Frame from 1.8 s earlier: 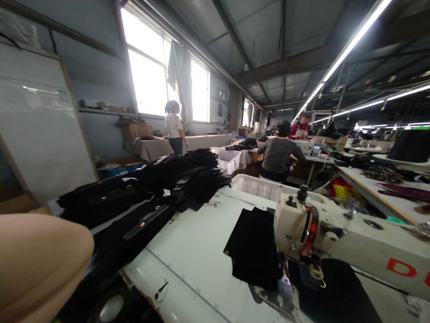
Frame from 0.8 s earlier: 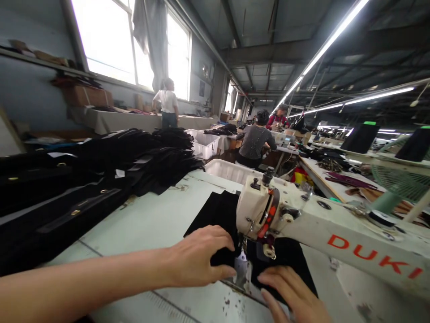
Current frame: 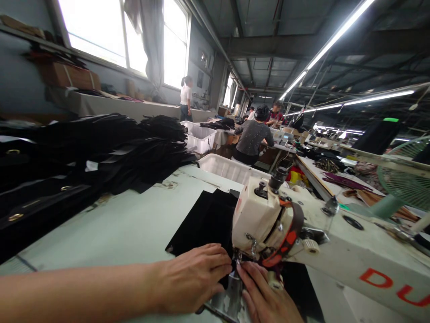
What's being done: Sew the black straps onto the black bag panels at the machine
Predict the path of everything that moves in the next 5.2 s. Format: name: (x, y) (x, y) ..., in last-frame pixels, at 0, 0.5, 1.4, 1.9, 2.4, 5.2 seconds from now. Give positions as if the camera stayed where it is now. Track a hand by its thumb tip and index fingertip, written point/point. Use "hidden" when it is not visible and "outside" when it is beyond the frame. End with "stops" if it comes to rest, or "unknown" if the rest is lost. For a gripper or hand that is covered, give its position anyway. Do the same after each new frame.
black bag panels joined by zipper: (232, 253) (233, 250) (234, 247) (175, 259) (163, 308) outside
left hand: (227, 290)/(238, 276) (226, 289)/(237, 270) (223, 257)/(236, 244) outside/(153, 287) outside unknown
right hand: (246, 291)/(238, 267) (250, 288)/(240, 269) (256, 288)/(243, 277) unknown

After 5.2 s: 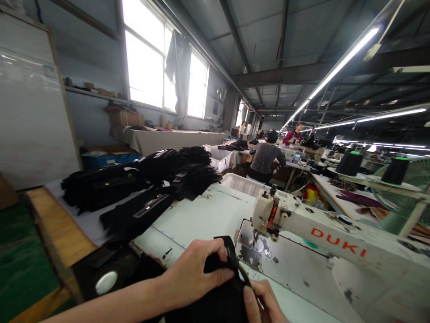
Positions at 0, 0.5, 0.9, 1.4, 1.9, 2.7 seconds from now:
black bag panels joined by zipper: (225, 292) (225, 292) (220, 284) (205, 274) (202, 280) (214, 308)
left hand: (234, 272)/(223, 270) (235, 268)/(223, 264) (234, 284)/(238, 252) (214, 224)/(209, 220) (203, 223)/(200, 219) (215, 296)/(227, 270)

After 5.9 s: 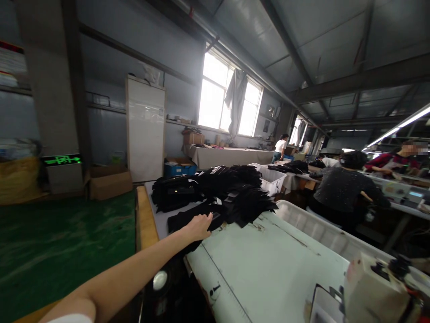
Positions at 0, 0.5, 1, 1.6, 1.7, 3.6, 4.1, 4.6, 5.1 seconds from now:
black bag panel with white label: (195, 218) (199, 223) (238, 277) (242, 282) (243, 281) (291, 306) (291, 306) (266, 315) outside
left hand: (213, 230)/(213, 221) (224, 232)/(221, 237) (243, 290)/(253, 284) (251, 303)/(256, 282) (256, 321)/(260, 283) unknown

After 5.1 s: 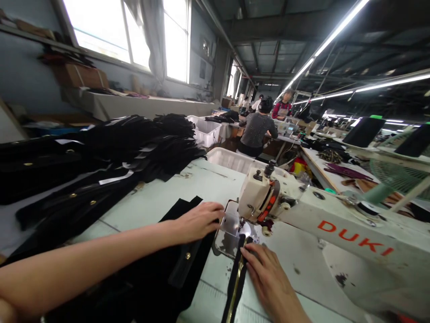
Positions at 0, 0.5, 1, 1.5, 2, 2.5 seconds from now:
black bag panel with white label: (168, 265) (196, 267) (200, 265) (200, 260) (202, 254) (200, 248)
black strap with gold zipper: (236, 285) (237, 275) (236, 277) (236, 274) (237, 269) (238, 260)
left hand: (221, 228)/(228, 219) (230, 227)/(230, 220) (221, 263)/(240, 246) (220, 263)/(241, 245) (223, 257)/(245, 242) (227, 248)/(245, 234)
right hand: (251, 263)/(240, 249) (241, 270)/(236, 254) (239, 272)/(236, 254) (239, 271)/(236, 255) (242, 256)/(240, 239) (243, 247)/(242, 232)

